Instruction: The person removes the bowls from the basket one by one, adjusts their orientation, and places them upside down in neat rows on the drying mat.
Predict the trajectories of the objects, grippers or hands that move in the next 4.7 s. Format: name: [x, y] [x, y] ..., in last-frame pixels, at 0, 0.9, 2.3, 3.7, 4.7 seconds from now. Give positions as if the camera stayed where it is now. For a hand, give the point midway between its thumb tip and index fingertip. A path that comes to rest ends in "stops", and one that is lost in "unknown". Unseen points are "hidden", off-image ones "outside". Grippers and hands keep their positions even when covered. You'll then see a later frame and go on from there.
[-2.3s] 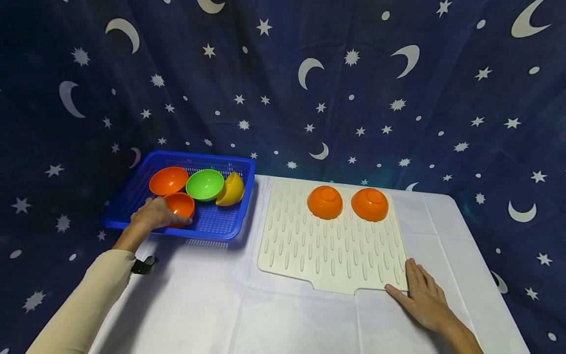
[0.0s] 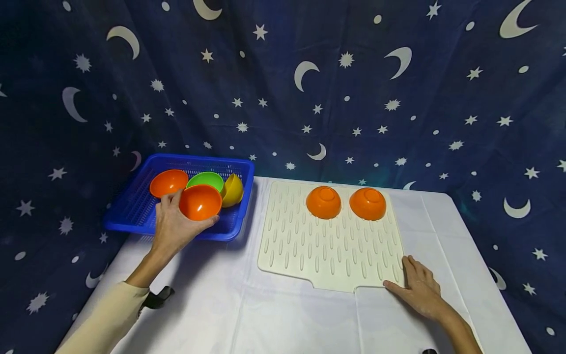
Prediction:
small orange bowl: [201, 203] [227, 199] [272, 222] [290, 222] [286, 202]
left hand: [200, 203] [226, 198] [271, 221] [287, 225] [279, 213]
right hand: [397, 271] [398, 270] [320, 255] [304, 227] [298, 215]

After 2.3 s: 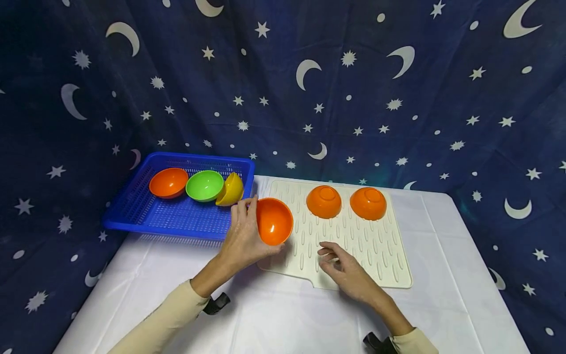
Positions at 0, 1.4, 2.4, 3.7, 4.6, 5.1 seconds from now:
small orange bowl: [273, 221] [290, 222] [287, 201] [286, 203] [286, 195] [286, 194]
left hand: [272, 221] [287, 224] [280, 213] [278, 218] [281, 213] [282, 214]
right hand: [321, 255] [305, 227] [299, 215] [294, 220] [294, 212] [294, 215]

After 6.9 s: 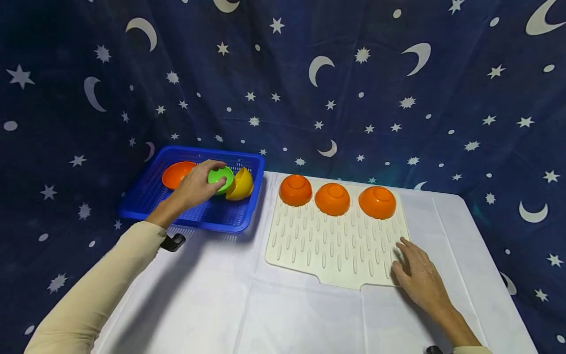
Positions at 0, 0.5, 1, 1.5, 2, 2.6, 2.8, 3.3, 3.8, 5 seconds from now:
green bowl: [219, 180] [219, 180] [219, 179] [222, 178] [219, 174] [219, 166] [217, 165] [216, 168] [227, 175] [245, 192]
left hand: [226, 172] [214, 170] [215, 177] [217, 178] [216, 171] [216, 163] [213, 161] [209, 162] [222, 169] [242, 189]
right hand: [399, 254] [411, 263] [410, 268] stops

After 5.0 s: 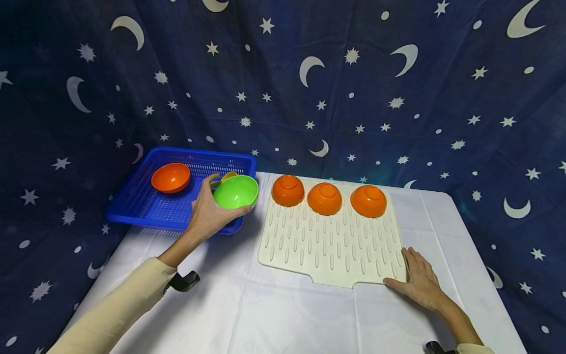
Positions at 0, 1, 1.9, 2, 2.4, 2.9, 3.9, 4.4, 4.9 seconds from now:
green bowl: [236, 193] [248, 201] [270, 211] [272, 212] [278, 218] [285, 226] [296, 241] [308, 244] [320, 248]
left hand: [234, 190] [249, 202] [271, 213] [273, 214] [279, 220] [286, 227] [298, 243] [307, 245] [319, 250]
right hand: [398, 266] [398, 266] [398, 266] [398, 266] [399, 265] [399, 265] [370, 262] [350, 261] [337, 259]

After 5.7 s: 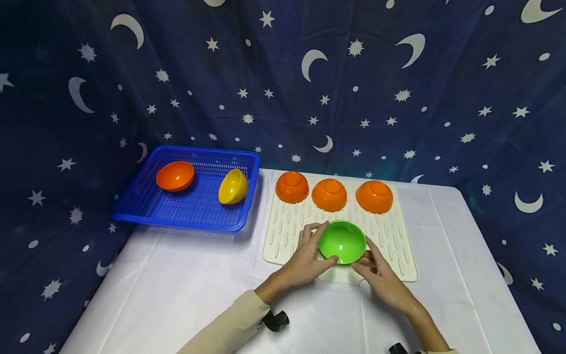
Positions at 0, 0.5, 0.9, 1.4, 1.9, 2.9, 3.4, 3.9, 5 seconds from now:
green bowl: [341, 243] [366, 234] [374, 240] [377, 243] [384, 242] stops
left hand: [336, 241] [356, 243] [366, 251] [376, 261] [382, 263] [392, 280] [393, 282] [382, 277] [312, 242]
right hand: [361, 249] [385, 250] [391, 257] [396, 256] [399, 248] [388, 237] [388, 235] [401, 236] [409, 269]

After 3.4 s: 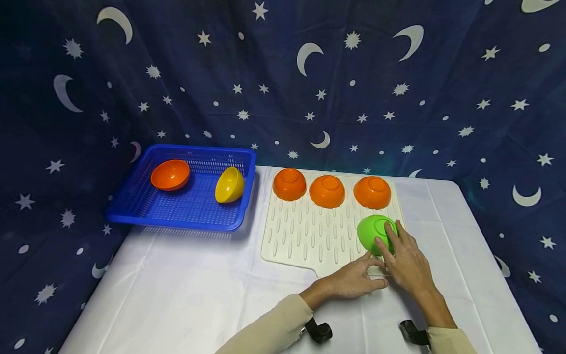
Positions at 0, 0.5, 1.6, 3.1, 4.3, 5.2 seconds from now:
yellow bowl: [229, 185] [229, 185] [229, 185] [232, 185] [226, 170] [231, 185]
left hand: [392, 279] [381, 275] [310, 241] [228, 185] [222, 168] [229, 184]
right hand: [386, 232] [400, 233] [407, 265] stops

